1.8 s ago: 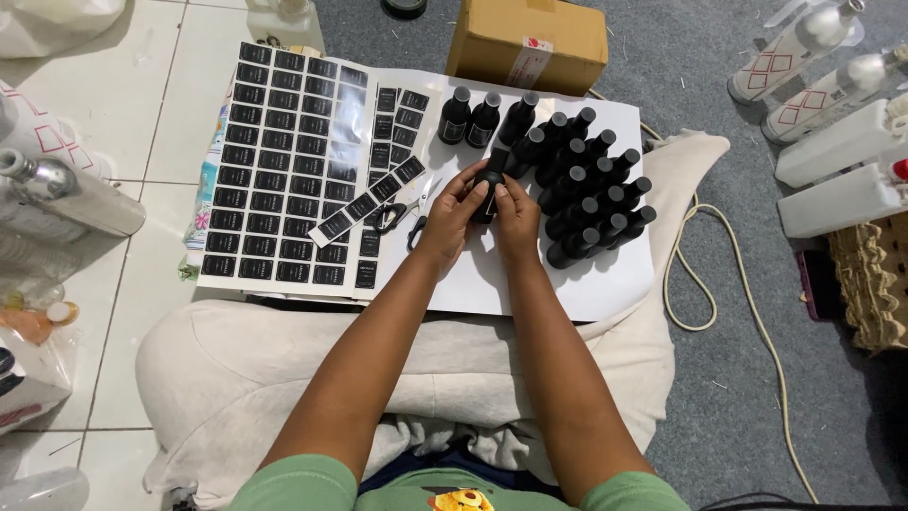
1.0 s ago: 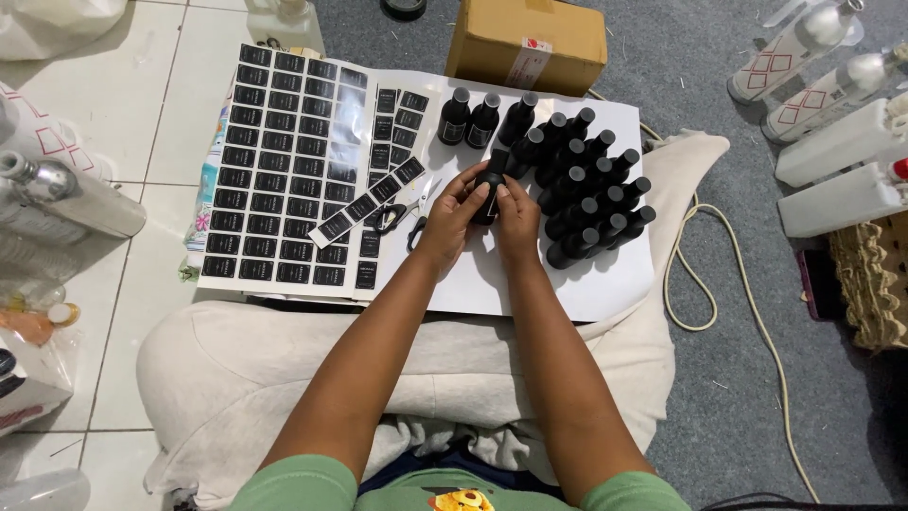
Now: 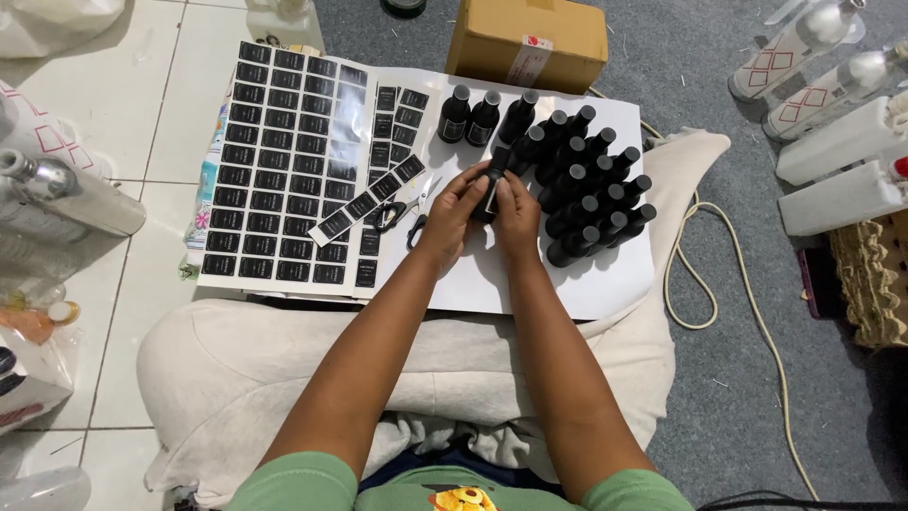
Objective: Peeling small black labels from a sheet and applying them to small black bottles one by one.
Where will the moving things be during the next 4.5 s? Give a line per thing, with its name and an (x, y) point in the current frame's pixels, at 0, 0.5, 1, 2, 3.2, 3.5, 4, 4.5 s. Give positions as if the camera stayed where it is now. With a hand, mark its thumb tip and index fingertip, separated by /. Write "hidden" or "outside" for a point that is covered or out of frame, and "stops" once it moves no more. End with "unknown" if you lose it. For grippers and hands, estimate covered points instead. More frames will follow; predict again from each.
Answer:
right hand: (502, 184)/(492, 170) (491, 188)/(490, 169) (470, 202)/(487, 161) (499, 183)/(487, 164) (501, 181)/(491, 168) (502, 181)/(490, 168) (495, 182)/(486, 167) (488, 186)/(489, 162)

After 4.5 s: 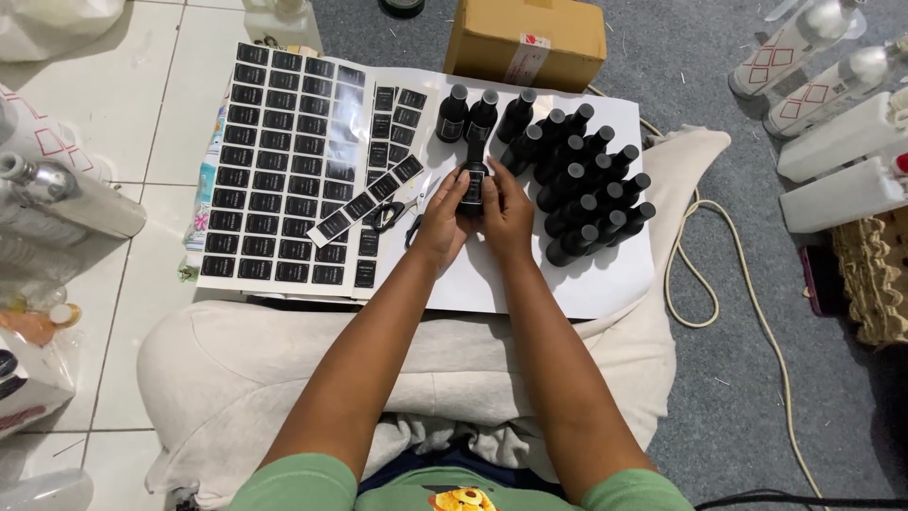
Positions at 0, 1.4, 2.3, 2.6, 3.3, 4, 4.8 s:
right hand: (486, 184)/(487, 159) (455, 194)/(486, 154) (453, 198)/(481, 162) (470, 188)/(481, 164) (500, 178)/(482, 183) (456, 197)/(481, 176) (497, 179)/(482, 179)

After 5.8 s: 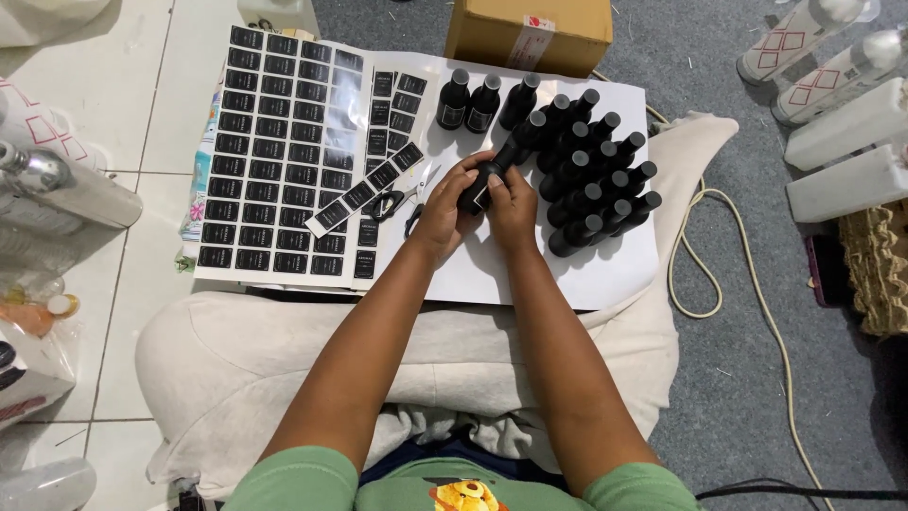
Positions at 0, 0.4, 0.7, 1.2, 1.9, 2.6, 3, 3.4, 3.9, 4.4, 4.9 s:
left hand: (470, 176)/(485, 155) (471, 174)/(486, 155) (466, 167)/(484, 149) (463, 163)/(481, 150) (464, 162)/(484, 155) (454, 161)/(480, 156) (454, 157)/(481, 158) (446, 158)/(477, 156) (450, 161)/(478, 152) (455, 167)/(472, 148) (461, 168)/(470, 146)
right hand: (491, 178)/(484, 176) (506, 175)/(486, 176) (493, 176)/(490, 157) (471, 188)/(487, 156) (503, 174)/(488, 160) (468, 186)/(484, 159) (474, 184)/(483, 159) (478, 184)/(485, 154) (495, 174)/(488, 154) stops

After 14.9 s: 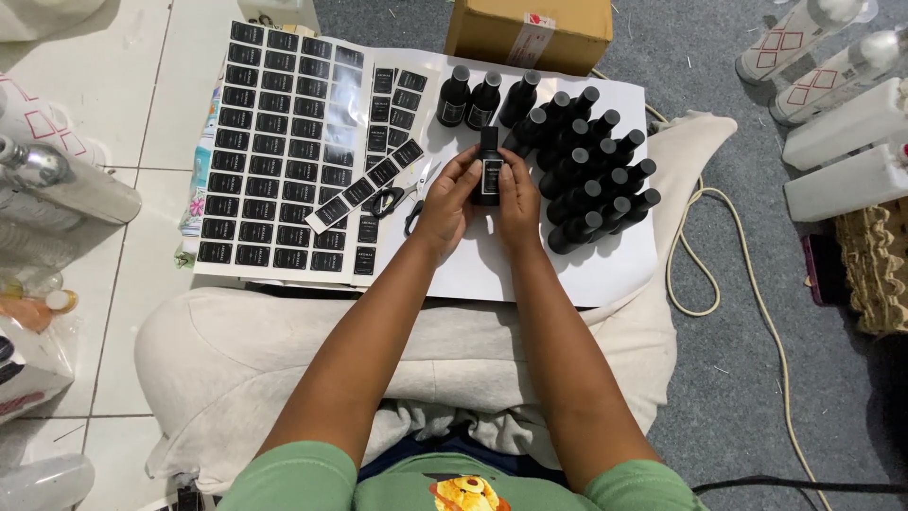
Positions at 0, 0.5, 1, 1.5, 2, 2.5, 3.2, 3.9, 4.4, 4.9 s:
left hand: (479, 164)/(481, 145) (486, 167)/(483, 145) (487, 168)/(483, 142) (485, 167)/(482, 143) (485, 165)/(482, 141) (489, 169)/(483, 143) (496, 174)/(491, 149) (488, 169)/(482, 143) (474, 162)/(472, 139) (470, 161)/(474, 140)
right hand: (507, 169)/(493, 148) (501, 172)/(496, 147) (502, 172)/(502, 142) (506, 171)/(501, 143) (498, 173)/(497, 143) (503, 170)/(497, 144) (515, 167)/(500, 145) (497, 171)/(499, 142) (484, 180)/(493, 146) (488, 174)/(490, 145)

